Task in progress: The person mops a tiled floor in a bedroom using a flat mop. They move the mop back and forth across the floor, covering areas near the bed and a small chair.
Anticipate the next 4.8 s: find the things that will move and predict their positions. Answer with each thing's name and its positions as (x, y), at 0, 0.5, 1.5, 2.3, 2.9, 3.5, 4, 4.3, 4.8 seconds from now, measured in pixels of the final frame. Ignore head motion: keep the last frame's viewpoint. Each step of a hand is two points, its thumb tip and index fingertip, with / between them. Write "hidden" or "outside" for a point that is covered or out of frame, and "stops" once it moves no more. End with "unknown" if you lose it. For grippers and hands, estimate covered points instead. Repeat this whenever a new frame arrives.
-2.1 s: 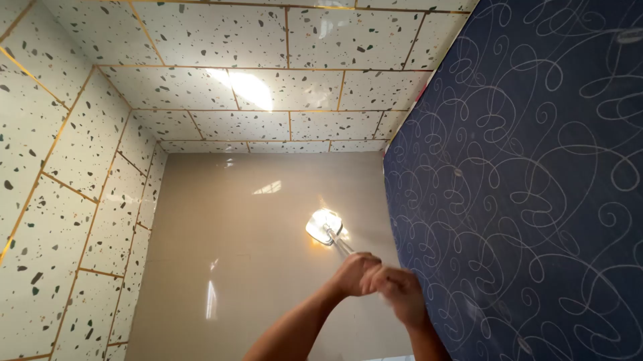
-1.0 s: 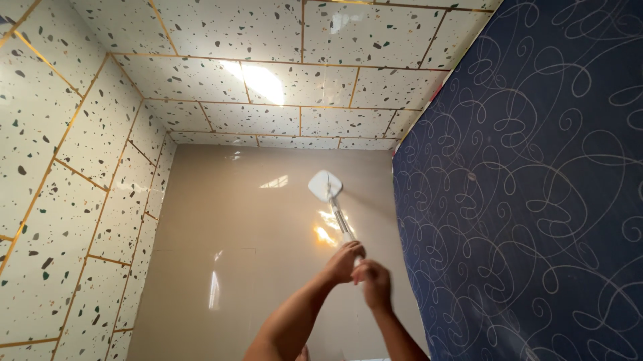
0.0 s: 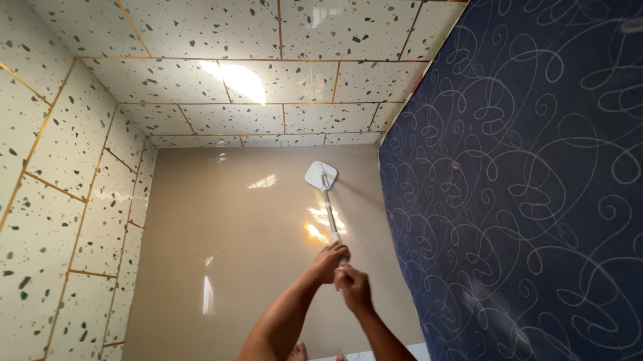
white flat mop with metal pole: (330, 212) (350, 229) (310, 217) (328, 219) (411, 287) (436, 305) (425, 264) (428, 282) (409, 234)
left hand: (345, 270)/(346, 259) (379, 281)/(379, 270) (332, 274)/(335, 263) (341, 275)/(346, 259) (449, 345)/(445, 333) outside/(469, 353) (439, 326)/(446, 308) (462, 349)/(462, 339) (418, 291)/(427, 279)
right hand: (339, 271)/(339, 284) (384, 269)/(379, 289) (329, 275)/(329, 288) (339, 274)/(341, 289) (466, 347)/outside outside (459, 337)/(460, 354) outside (443, 298)/(432, 307)

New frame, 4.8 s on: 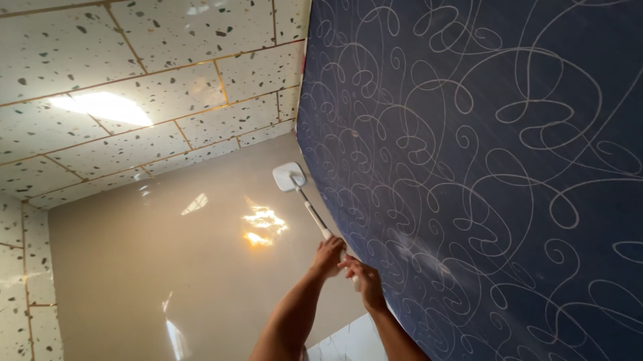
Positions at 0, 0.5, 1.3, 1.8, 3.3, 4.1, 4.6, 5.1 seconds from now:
white flat mop with metal pole: (314, 215) (346, 230) (373, 258) (395, 326) (277, 322) outside outside outside
left hand: (342, 262)/(347, 248) (372, 279)/(375, 265) (413, 303)/(409, 281) (443, 353)/(436, 335) (342, 357)/(335, 333) outside outside outside
right hand: (354, 265)/(348, 277) (391, 272)/(386, 297) (443, 304)/(441, 326) (490, 358)/outside outside outside outside outside

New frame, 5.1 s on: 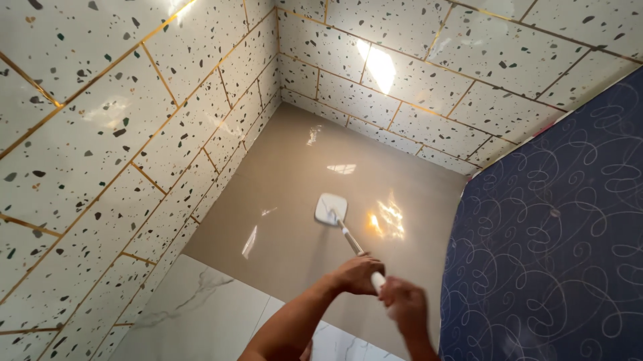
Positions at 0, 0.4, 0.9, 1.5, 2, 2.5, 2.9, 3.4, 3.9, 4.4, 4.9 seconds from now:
white flat mop with metal pole: (351, 239) (335, 225) (346, 243) (377, 218) (376, 216) (382, 222) (384, 219) (367, 214) (345, 235) (293, 227) (271, 237)
left hand: (379, 296)/(378, 279) (352, 281)/(355, 268) (386, 291)/(383, 279) (422, 258)/(414, 248) (409, 263)/(407, 252) (427, 251)/(420, 244) (432, 246)/(424, 242) (405, 262)/(400, 251) (407, 258)/(396, 254) (332, 266)/(328, 258) (331, 257)/(322, 254)
right hand: (386, 285)/(382, 299) (351, 282)/(345, 296) (400, 274)/(394, 297) (431, 242)/(426, 262) (415, 253)/(415, 272) (438, 236)/(436, 257) (441, 232)/(440, 253) (410, 253)/(410, 273) (429, 246)/(426, 263) (332, 267)/(329, 279) (334, 248)/(337, 269)

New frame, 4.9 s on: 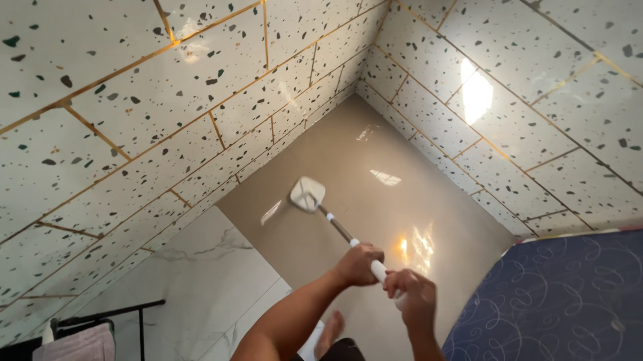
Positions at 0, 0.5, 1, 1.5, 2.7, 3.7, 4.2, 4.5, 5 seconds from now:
white flat mop with metal pole: (340, 229) (312, 194) (264, 177) (237, 159) (274, 127) (196, 165) (191, 173) (184, 176) (204, 180)
left hand: (385, 274)/(376, 267) (349, 237)/(343, 230) (316, 213)/(311, 207) (276, 200)/(271, 192) (289, 173)/(287, 161) (237, 205)/(228, 202) (224, 219)/(221, 208) (211, 229)/(209, 219) (235, 231)/(234, 221)
right hand: (408, 272)/(401, 293) (363, 227)/(350, 244) (324, 197)/(315, 213) (266, 192)/(263, 212) (269, 162)/(268, 174) (215, 208)/(217, 225) (197, 217)/(198, 231) (182, 233)/(185, 247) (210, 228)/(208, 242)

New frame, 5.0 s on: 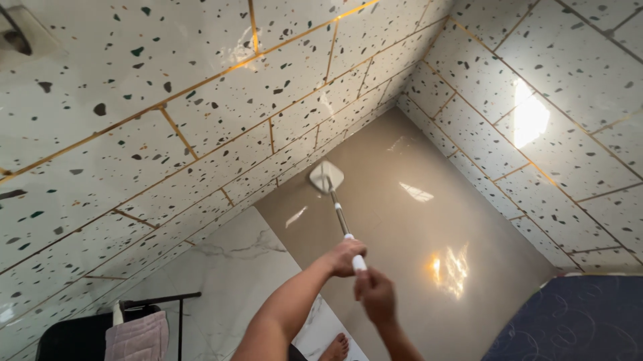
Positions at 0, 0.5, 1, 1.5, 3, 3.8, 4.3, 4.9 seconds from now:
white flat mop with metal pole: (341, 217) (335, 232) (332, 212) (306, 232) (364, 239) (330, 229) (328, 229) (329, 220)
left hand: (361, 268)/(361, 258) (368, 273)/(360, 264) (347, 262)/(350, 255) (360, 261)/(357, 255) (388, 289)/(381, 279) (351, 283)/(347, 272) (353, 275)/(347, 265) (354, 267)/(347, 260)
right hand: (362, 270)/(359, 284) (366, 267)/(366, 285) (349, 271)/(348, 286) (399, 244)/(395, 260) (400, 290)/(394, 306) (355, 282)/(349, 296) (350, 268)/(346, 288) (350, 260)/(345, 280)

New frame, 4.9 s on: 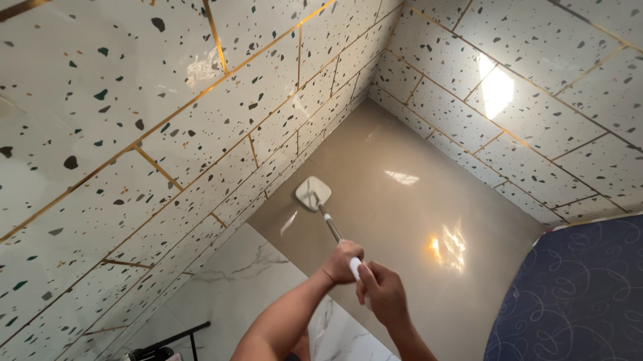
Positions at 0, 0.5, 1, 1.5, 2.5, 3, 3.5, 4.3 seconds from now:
white flat mop with metal pole: (333, 227) (349, 247) (354, 222) (383, 251) (361, 231) (363, 245) (351, 232) (347, 230)
left hand: (366, 267)/(358, 261) (389, 294)/(380, 287) (369, 276)/(370, 266) (407, 304)/(403, 294) (363, 286)/(371, 277) (392, 290)/(385, 281) (380, 279)/(376, 272) (380, 284)/(372, 275)
right hand: (362, 266)/(361, 286) (393, 293)/(392, 313) (370, 282)/(370, 299) (420, 307)/(415, 325) (365, 304)/(369, 317) (400, 286)/(394, 303) (379, 279)/(378, 296) (371, 288)/(367, 300)

